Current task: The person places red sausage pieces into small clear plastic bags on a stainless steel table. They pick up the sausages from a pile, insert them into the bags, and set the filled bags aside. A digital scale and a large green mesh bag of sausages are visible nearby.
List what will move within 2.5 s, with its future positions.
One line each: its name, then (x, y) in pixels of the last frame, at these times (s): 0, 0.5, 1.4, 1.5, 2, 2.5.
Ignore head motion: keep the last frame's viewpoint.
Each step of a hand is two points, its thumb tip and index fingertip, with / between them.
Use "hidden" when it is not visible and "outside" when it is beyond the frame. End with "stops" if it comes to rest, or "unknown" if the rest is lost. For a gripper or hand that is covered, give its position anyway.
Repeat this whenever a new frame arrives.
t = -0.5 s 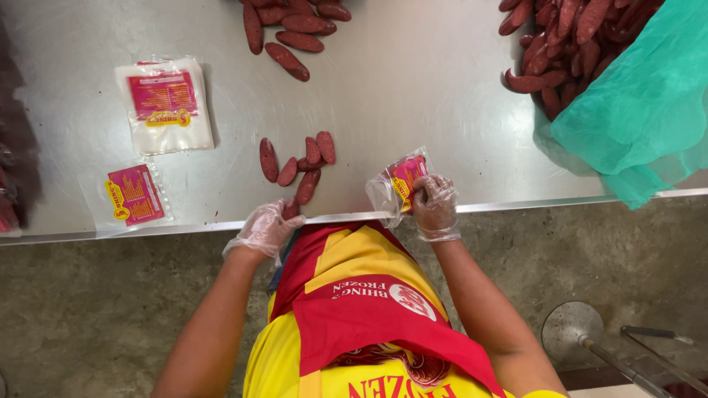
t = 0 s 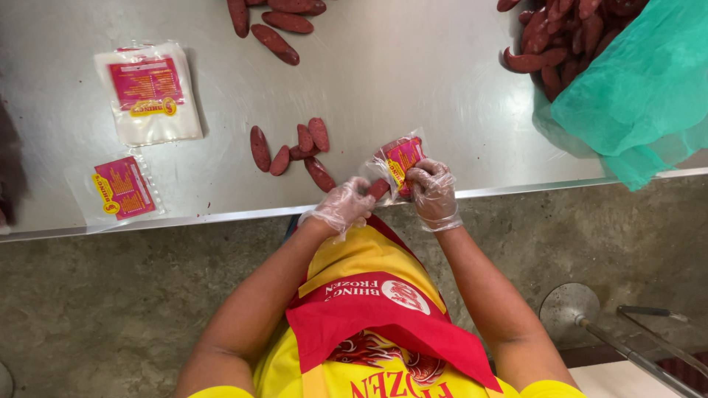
red sausage piece: (319, 134) (319, 134) (319, 134) (319, 134) (315, 124) (381, 197)
left hand: (374, 197)/(369, 186) (376, 190)/(370, 188) (391, 195)/(397, 189) (352, 176)/(352, 179) (324, 132)/(319, 125) (375, 198)/(368, 197)
right hand: (414, 181)/(409, 177) (409, 154)/(403, 146) (390, 158)/(379, 150) (400, 151)/(390, 144) (382, 194)/(398, 164) (398, 187)/(398, 173)

